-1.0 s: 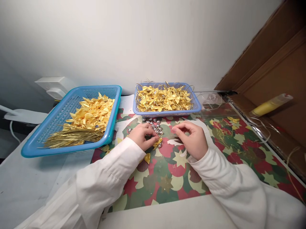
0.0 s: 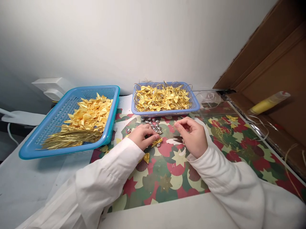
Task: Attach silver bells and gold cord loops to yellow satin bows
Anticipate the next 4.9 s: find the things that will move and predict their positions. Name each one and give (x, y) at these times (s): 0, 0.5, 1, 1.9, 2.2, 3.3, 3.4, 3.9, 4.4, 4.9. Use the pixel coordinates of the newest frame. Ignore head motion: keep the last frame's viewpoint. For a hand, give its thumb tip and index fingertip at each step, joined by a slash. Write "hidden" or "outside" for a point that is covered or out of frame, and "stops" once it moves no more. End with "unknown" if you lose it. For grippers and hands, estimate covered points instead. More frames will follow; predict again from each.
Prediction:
yellow satin bow with bell and gold cord: (157, 142) (158, 143) (159, 143) (158, 144) (158, 145) (164, 142) (165, 142) stops
left hand: (159, 135)/(159, 138) (158, 134)/(161, 138) (160, 139)/(159, 140) (159, 140)/(159, 141) (158, 141)/(158, 143) (165, 140)/(164, 141) (167, 140)/(164, 141) (166, 138)/(165, 138) (164, 137)/(168, 135) (166, 137)/(168, 133)
right hand: (176, 123)/(176, 127) (176, 124)/(175, 128) (177, 123)/(176, 126) (172, 128)/(172, 126) (175, 124)/(174, 121) (190, 145)/(194, 138) (190, 146)/(193, 140) (182, 137)/(187, 141) (182, 136)/(190, 142) (181, 133)/(191, 143)

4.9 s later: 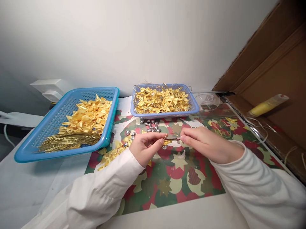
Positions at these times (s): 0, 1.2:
small metal thread snips: (175, 139) (185, 126)
right hand: (180, 136)/(191, 146) (189, 126)/(195, 135)

